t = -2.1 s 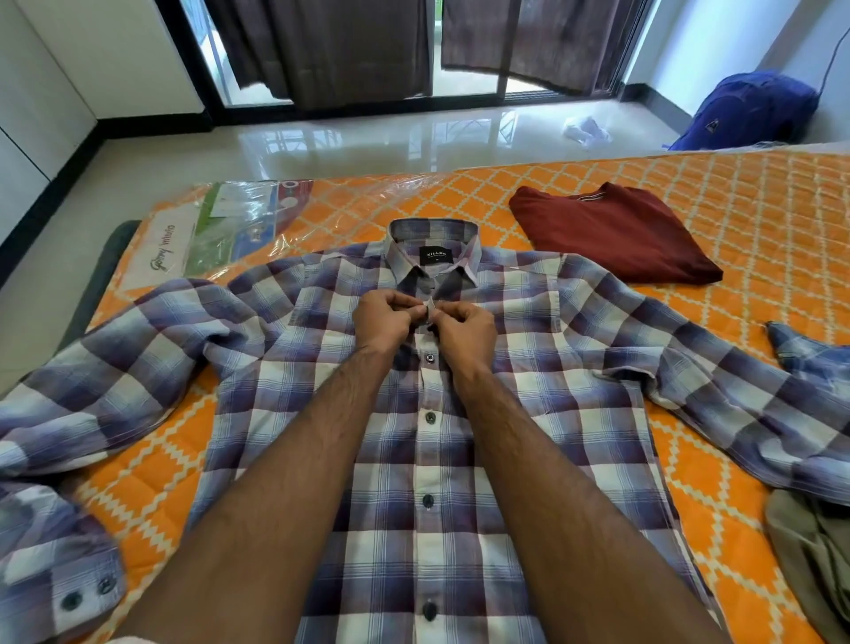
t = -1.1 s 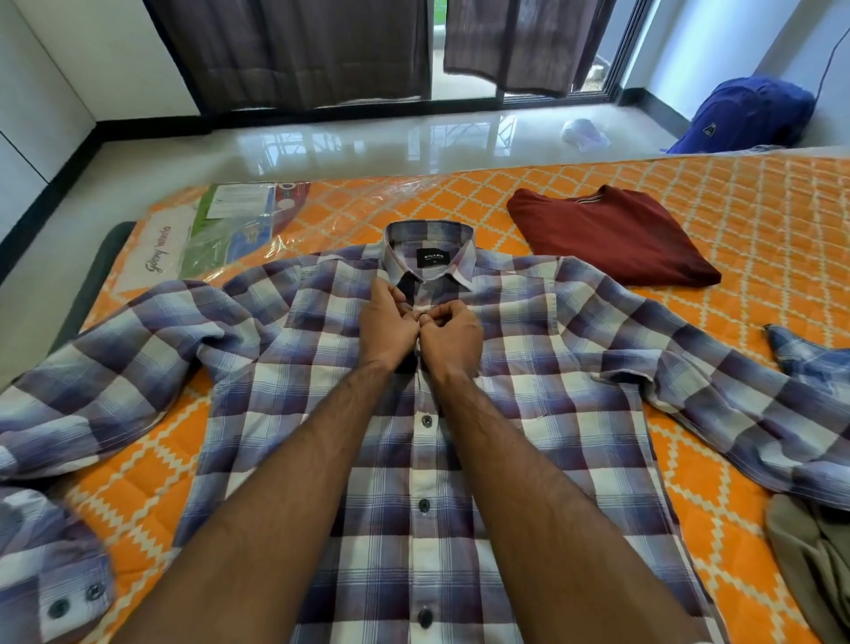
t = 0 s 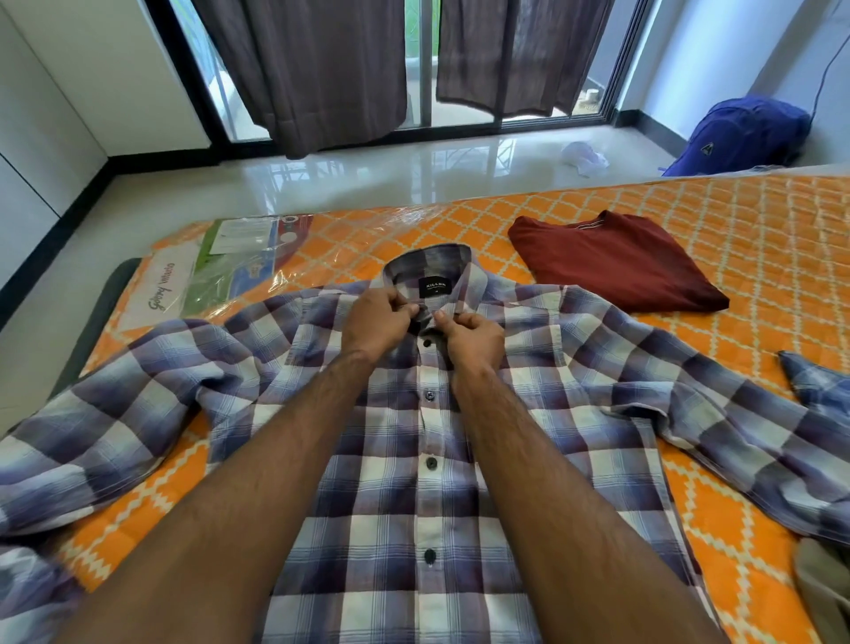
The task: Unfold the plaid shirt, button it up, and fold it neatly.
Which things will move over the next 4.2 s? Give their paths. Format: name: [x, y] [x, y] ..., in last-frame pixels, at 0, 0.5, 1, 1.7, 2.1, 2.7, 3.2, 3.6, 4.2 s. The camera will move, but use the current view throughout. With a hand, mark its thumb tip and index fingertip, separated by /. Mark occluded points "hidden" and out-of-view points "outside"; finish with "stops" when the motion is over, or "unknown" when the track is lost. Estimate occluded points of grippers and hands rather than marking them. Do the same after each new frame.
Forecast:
left hand: [415, 303]/[411, 310] [418, 320]/[419, 325] [418, 330]/[420, 334] [424, 331]/[422, 336] [415, 327]/[421, 335] [414, 322]/[418, 333] [422, 338]/[414, 329] [327, 329]/[306, 291] [297, 320]/[288, 304]
right hand: [435, 313]/[438, 321] [430, 331]/[432, 334] [433, 334]/[431, 333] [431, 341]/[430, 334] [424, 337]/[428, 333] [428, 340]/[429, 334] [422, 335]/[430, 330] [461, 365]/[444, 354] [364, 408]/[357, 404]

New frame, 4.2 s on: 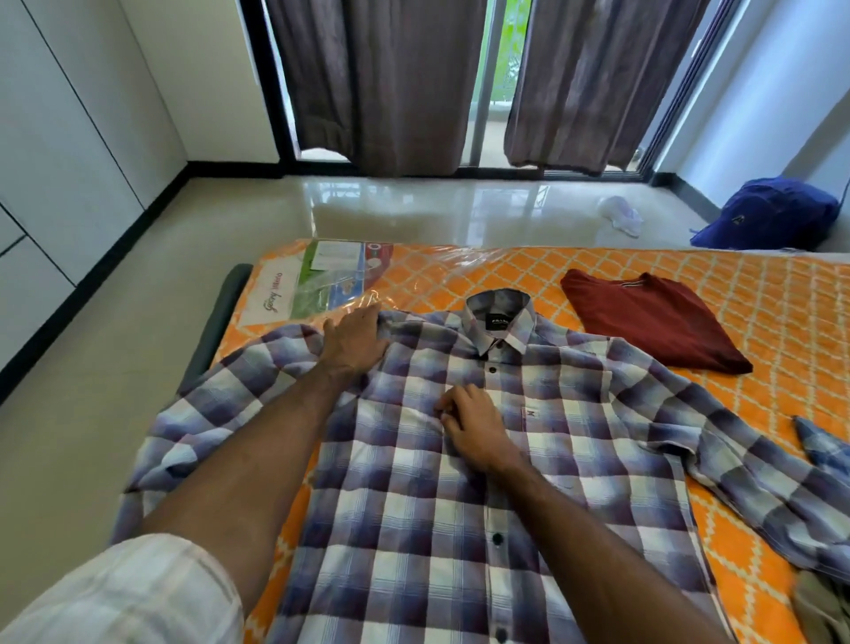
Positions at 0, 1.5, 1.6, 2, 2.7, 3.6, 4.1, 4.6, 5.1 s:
purple and white plaid shirt: [485, 491] outside outside hidden outside hidden hidden [513, 479] [482, 434]
left hand: [393, 334]/[385, 320] [555, 309]/[567, 301] [615, 357]/[591, 335] [842, 356]/[768, 336] unknown
right hand: [443, 414]/[436, 410] outside unknown

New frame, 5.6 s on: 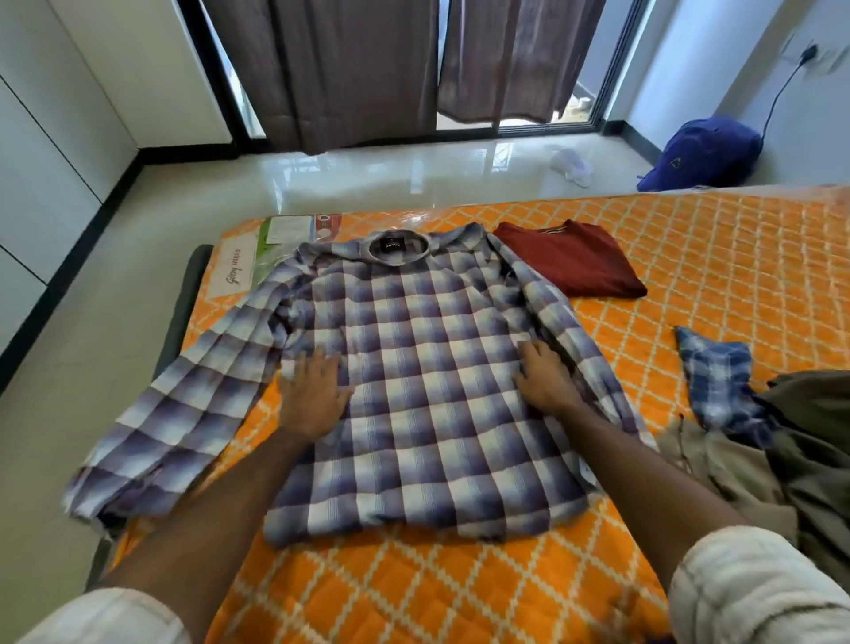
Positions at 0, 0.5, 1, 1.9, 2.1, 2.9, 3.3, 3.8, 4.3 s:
purple and white plaid shirt: [418, 372] [419, 378] [421, 389] [434, 440] [426, 440] [424, 431] [424, 428] [424, 418] [424, 408]
left hand: [350, 389]/[331, 357] [320, 448]/[296, 451] [308, 471]/[290, 467] [381, 541]/[361, 488] outside/[457, 567] [428, 546]/[445, 528] [446, 563]/[452, 537] [492, 543]/[489, 503] [497, 499]/[495, 489]
right hand: [519, 374]/[522, 351] [550, 432]/[581, 403] [579, 436]/[599, 426] [602, 522]/[609, 505] [592, 541]/[608, 490] [544, 556]/[535, 552] [540, 538]/[532, 535] [558, 490]/[535, 505] [535, 501]/[521, 485]

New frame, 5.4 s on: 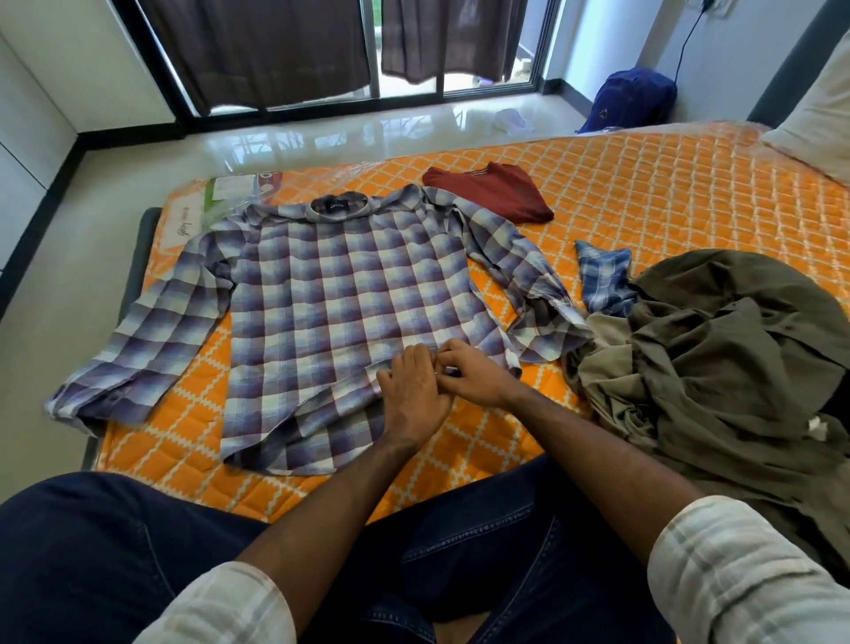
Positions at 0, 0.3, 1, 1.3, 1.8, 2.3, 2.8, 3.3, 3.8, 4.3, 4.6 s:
purple and white plaid shirt: [353, 312] [354, 313] [357, 319] [357, 317] [368, 335] [366, 315] [367, 300] [368, 300] [369, 297] [368, 305] [356, 302]
left hand: [441, 379]/[432, 365] [416, 423]/[429, 410] [418, 451]/[419, 433] [415, 447]/[419, 430] [459, 367]/[449, 362] [481, 259]/[461, 251] [473, 255]/[457, 242] [462, 234]/[435, 210] [410, 220]/[411, 196] [338, 215]/[335, 196] [312, 213]/[291, 183]
right hand: [432, 377]/[439, 384] [454, 398]/[445, 387] [517, 397]/[499, 385] [521, 397]/[512, 391] [512, 367]/[510, 353] [503, 292]/[522, 255] [557, 244]/[568, 255] [556, 227]/[557, 214] [517, 249]/[518, 230] [397, 228]/[391, 211] [378, 206]/[381, 181]

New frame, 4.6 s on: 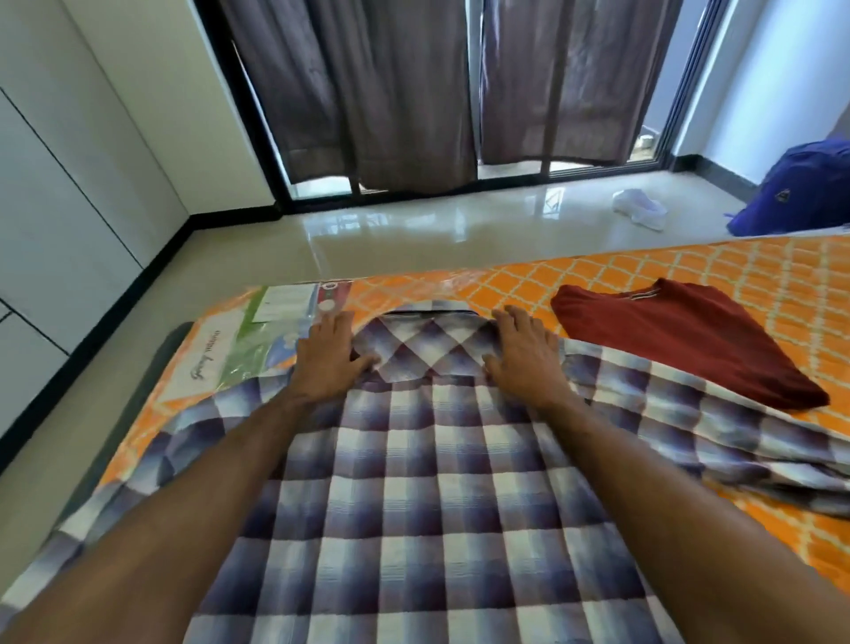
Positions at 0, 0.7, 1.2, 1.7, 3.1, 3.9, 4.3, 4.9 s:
purple and white plaid shirt: [432, 524] [423, 515] [418, 520] [455, 544] [530, 623] [513, 602] [507, 610] outside
left hand: [379, 356]/[355, 309] [375, 328]/[363, 329] [411, 357]/[408, 322] [428, 384]/[412, 338] [688, 490]/[674, 468] [693, 482]/[675, 453] [685, 491]/[668, 464] [633, 458]/[646, 427]
right hand: [484, 355]/[492, 313] [464, 330]/[471, 310] [419, 371]/[425, 332] [572, 438]/[587, 393] outside outside outside outside

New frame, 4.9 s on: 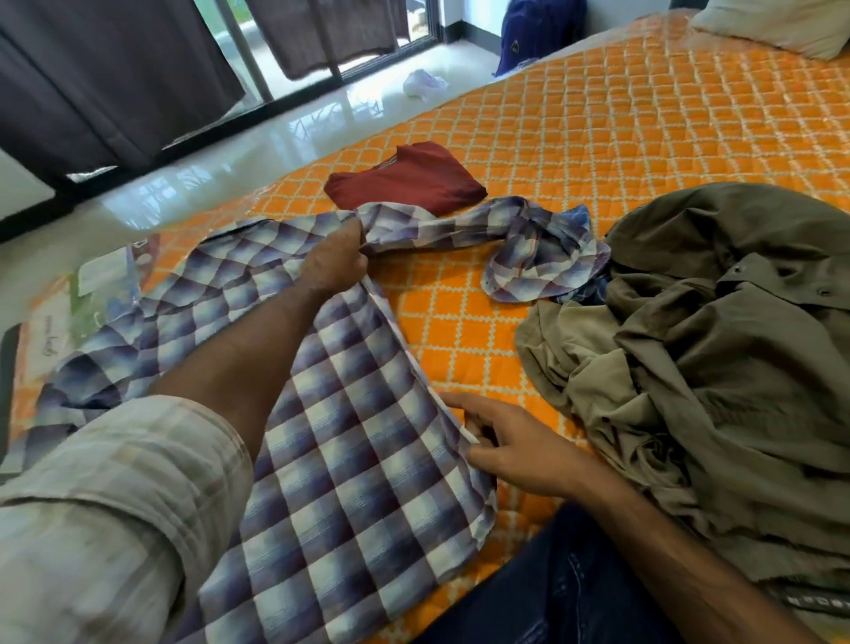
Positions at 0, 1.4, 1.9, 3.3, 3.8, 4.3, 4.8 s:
purple and white plaid shirt: [272, 385] [250, 422] [242, 425] [269, 385] [246, 386] [249, 381] [257, 371]
left hand: [356, 259]/[359, 239] [380, 374]/[361, 329] [371, 342]/[338, 313] [290, 330]/[285, 328] [328, 321]/[323, 309] [462, 301]/[456, 303] [490, 282]/[484, 282]
right hand: [456, 451]/[422, 392] [364, 497]/[371, 424] [416, 583]/[384, 503] [289, 249]/[291, 246] [420, 247]/[423, 229] [539, 266]/[533, 244] [540, 293]/[523, 285]

